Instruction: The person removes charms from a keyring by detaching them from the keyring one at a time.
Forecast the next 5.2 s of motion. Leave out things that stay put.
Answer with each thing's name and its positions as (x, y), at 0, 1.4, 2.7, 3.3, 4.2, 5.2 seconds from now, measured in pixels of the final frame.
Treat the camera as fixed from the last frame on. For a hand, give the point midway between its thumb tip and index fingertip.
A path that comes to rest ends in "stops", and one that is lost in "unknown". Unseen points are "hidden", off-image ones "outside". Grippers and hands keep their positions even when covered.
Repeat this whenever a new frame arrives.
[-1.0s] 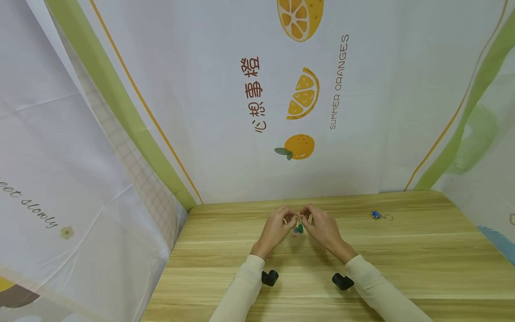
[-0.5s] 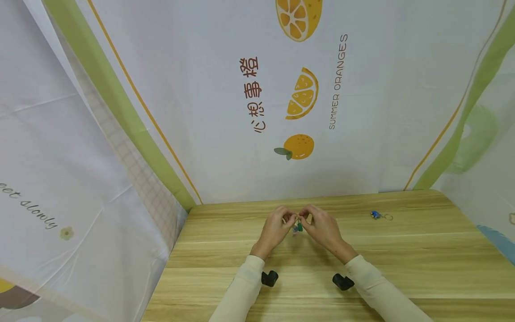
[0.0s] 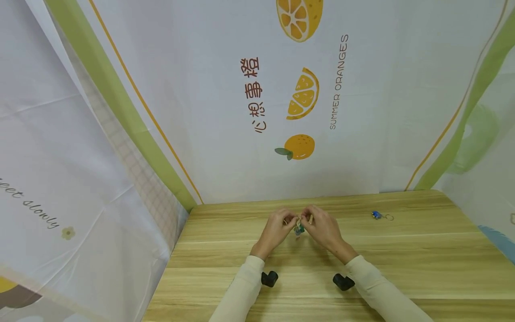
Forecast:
green charm with metal clasp: (301, 228) (302, 231) (305, 234) (306, 238) (302, 233) (303, 235)

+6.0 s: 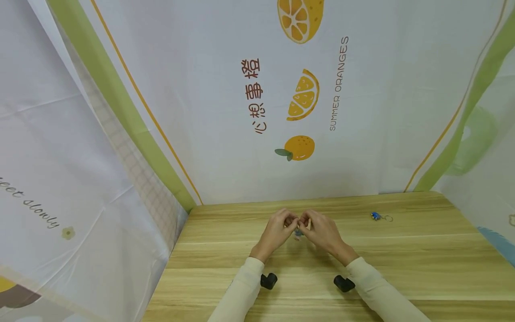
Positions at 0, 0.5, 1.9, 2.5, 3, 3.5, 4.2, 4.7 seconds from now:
green charm with metal clasp: (300, 233) (301, 233) (300, 232) (301, 232) (302, 233) (304, 231) (308, 228) (315, 226)
right hand: (297, 225) (297, 224) (297, 224) (297, 224) (299, 225) (300, 221) (305, 219) (312, 216)

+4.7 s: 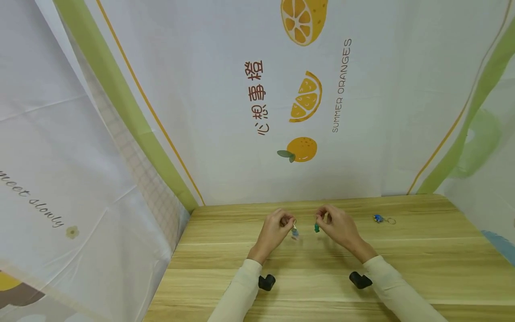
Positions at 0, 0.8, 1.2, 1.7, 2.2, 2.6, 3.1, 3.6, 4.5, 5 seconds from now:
green charm with metal clasp: (317, 227) (331, 220) (337, 217) (345, 213) (353, 209) (358, 207) (364, 209) (368, 210) (375, 211) (376, 211)
right hand: (314, 217) (330, 209) (337, 206) (346, 201) (354, 197) (358, 196) (365, 197) (370, 200) (385, 204) (392, 210)

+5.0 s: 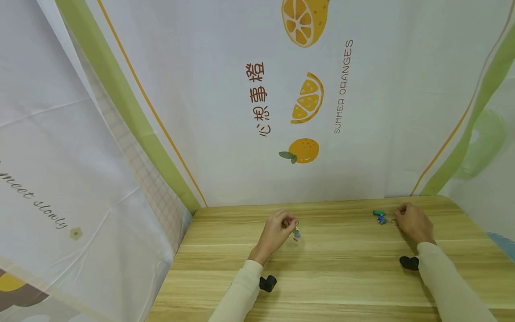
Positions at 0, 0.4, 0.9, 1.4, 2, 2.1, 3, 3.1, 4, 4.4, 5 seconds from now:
left hand: (293, 222) (293, 222) (293, 222) (295, 222) (297, 222) (298, 223) (303, 223) (303, 223) (302, 224) stops
right hand: (395, 212) (397, 213) (388, 211) (361, 214) (322, 221) (317, 223) (304, 233) (303, 234) (305, 235) (307, 232) (305, 229)

